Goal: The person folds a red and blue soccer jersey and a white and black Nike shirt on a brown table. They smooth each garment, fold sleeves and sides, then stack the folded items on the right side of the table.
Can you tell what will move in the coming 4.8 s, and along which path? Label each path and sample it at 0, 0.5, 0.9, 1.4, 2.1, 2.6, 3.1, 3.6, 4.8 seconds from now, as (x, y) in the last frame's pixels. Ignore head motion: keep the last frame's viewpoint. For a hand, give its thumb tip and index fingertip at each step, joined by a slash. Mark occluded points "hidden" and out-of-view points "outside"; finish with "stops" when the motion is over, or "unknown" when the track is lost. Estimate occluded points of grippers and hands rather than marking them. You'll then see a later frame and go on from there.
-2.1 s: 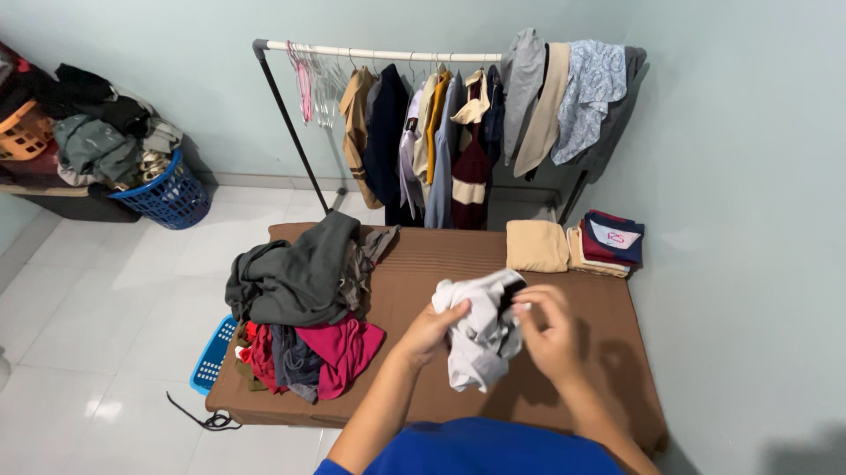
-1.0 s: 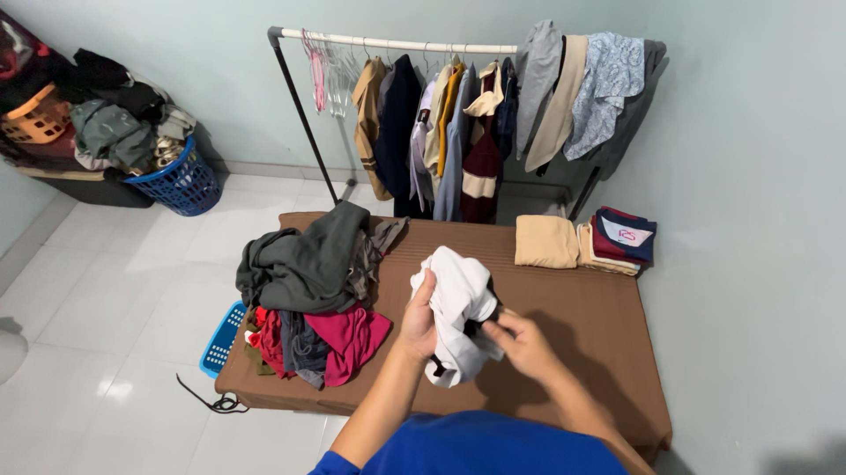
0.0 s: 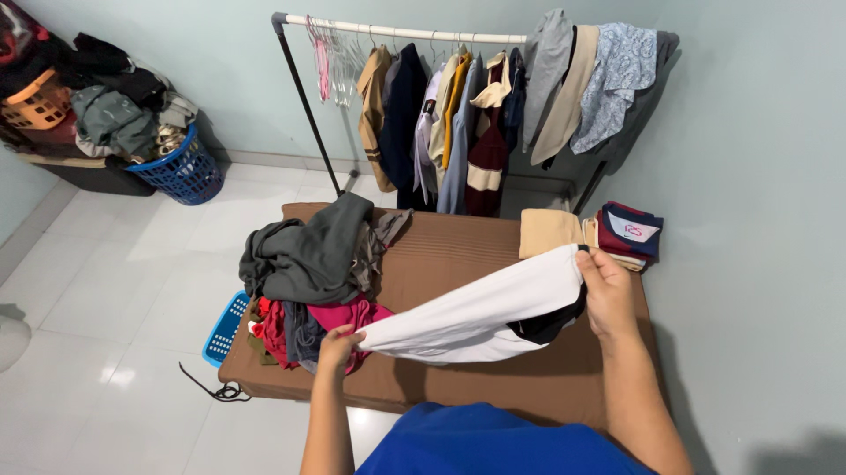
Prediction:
white and black Nike shirt: (482, 314) (503, 344) (480, 337) (499, 324) (479, 323) (501, 322) (510, 317) (499, 321) (485, 317)
left hand: (364, 331)/(359, 323) (502, 330)/(497, 288) (460, 281)/(458, 279) (495, 288)/(510, 297) (489, 290)/(503, 292) (502, 322)/(513, 316) (504, 313)/(513, 336) (456, 280)/(475, 283) (465, 315)/(486, 284)
right hand: (581, 256)/(571, 252) (489, 308)/(491, 312) (520, 317)/(523, 319) (538, 275)/(540, 267) (531, 275)/(524, 281) (527, 292)/(509, 287) (545, 287)/(515, 290) (551, 289)/(529, 283) (513, 327)/(535, 263)

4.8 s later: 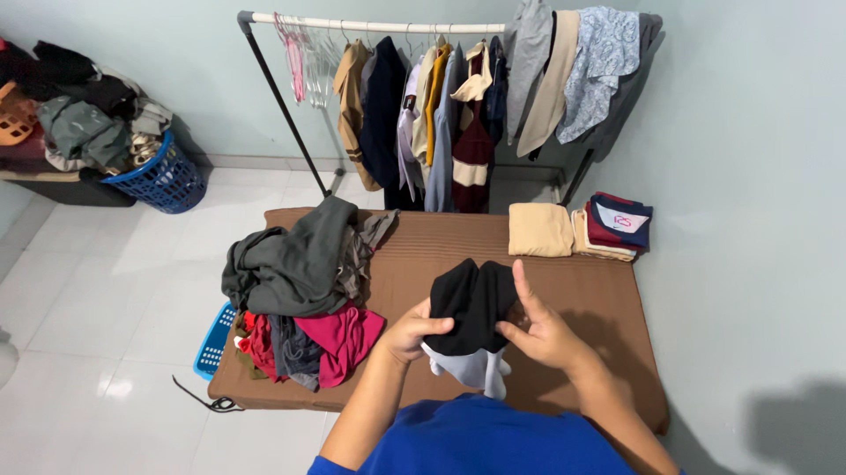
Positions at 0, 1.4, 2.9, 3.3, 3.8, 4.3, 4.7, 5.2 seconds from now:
white and black Nike shirt: (471, 323) (447, 292) (470, 316) (446, 339) (424, 297) (487, 322) (482, 327) (477, 315)
left hand: (449, 324)/(471, 288) (441, 306)/(442, 263) (451, 341)/(441, 338) (444, 294)/(455, 301) (431, 301)/(422, 258) (492, 332)/(490, 287) (438, 279)/(450, 278) (421, 274)/(431, 273)
right hand: (500, 330)/(517, 265) (524, 297)/(531, 256) (536, 237)/(540, 238) (502, 264)/(502, 263) (503, 283)/(497, 281) (493, 299)/(472, 301) (523, 295)/(503, 281) (546, 275)/(563, 268)

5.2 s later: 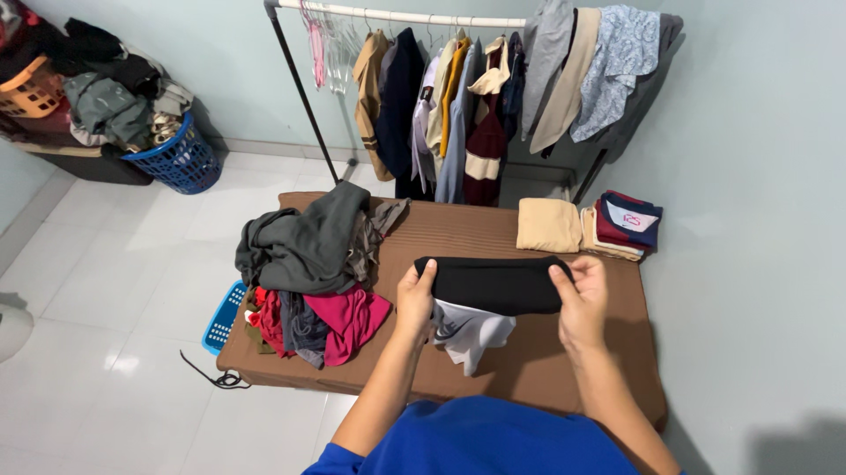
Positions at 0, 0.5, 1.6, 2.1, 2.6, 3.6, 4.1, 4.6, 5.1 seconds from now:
white and black Nike shirt: (484, 306) (483, 290) (483, 333) (505, 318) (496, 313) (466, 315) (470, 311) (473, 301) (456, 296)
left hand: (431, 263)/(440, 263) (428, 262)/(438, 260) (456, 302)/(459, 285) (420, 278)/(422, 271) (403, 259)/(405, 250) (404, 332)/(393, 324) (438, 311)/(434, 308) (476, 309)/(474, 310) (496, 268)/(499, 249)
right hand: (554, 270)/(572, 264) (562, 269)/(571, 255) (489, 293)/(487, 287) (557, 284)/(555, 279) (566, 282)/(571, 276) (484, 357)/(479, 350) (526, 294)/(534, 290) (524, 278)/(529, 275) (502, 261)/(498, 259)

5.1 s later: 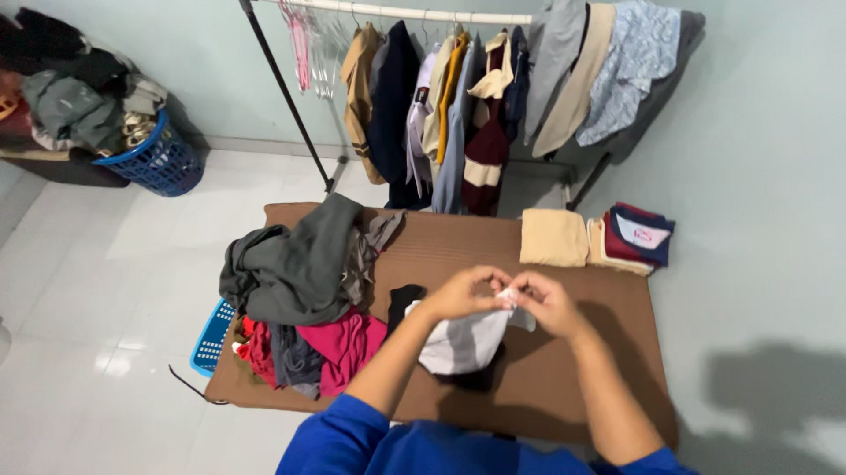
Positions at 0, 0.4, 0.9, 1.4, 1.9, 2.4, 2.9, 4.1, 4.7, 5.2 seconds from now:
white and black Nike shirt: (463, 338) (483, 350) (463, 362) (562, 324) (536, 282) (522, 285) (476, 282) (508, 328) (501, 326) (508, 255)
left hand: (507, 309)/(510, 284) (470, 332)/(479, 320) (346, 423)/(365, 410) (453, 310)/(447, 279) (439, 206)/(433, 200) (419, 210)/(413, 199) (391, 181)/(385, 174) (418, 337)/(416, 323) (397, 263)/(401, 247) (382, 276)/(397, 258)
right hand: (513, 297)/(508, 295) (505, 303)/(499, 298) (623, 300)/(612, 303) (685, 303)/(676, 300) (700, 279)/(693, 273) (661, 299)/(682, 299) (565, 332)/(578, 336) (583, 345)/(583, 313) (617, 283)/(616, 284) (616, 284)/(612, 282)

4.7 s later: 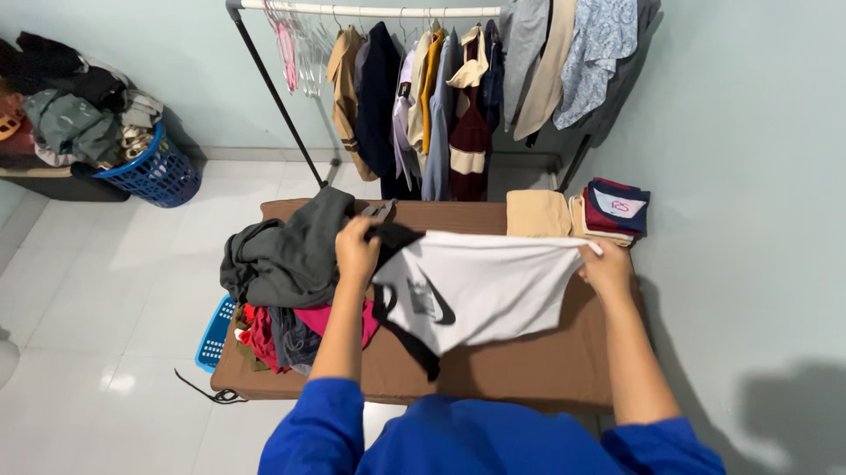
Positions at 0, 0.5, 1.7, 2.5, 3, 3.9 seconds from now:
white and black Nike shirt: (476, 290) (479, 225) (470, 302) (472, 305) (475, 330) (474, 326)
left hand: (375, 236)/(377, 220) (362, 249)/(374, 231) (403, 341)/(393, 346) (402, 347)/(396, 351) (389, 379)/(383, 380) (407, 286)/(397, 286)
right hand: (583, 247)/(583, 248) (583, 248)/(580, 248) (539, 333)/(547, 333) (555, 344)/(555, 346) (565, 377)/(570, 369) (553, 302)/(562, 303)

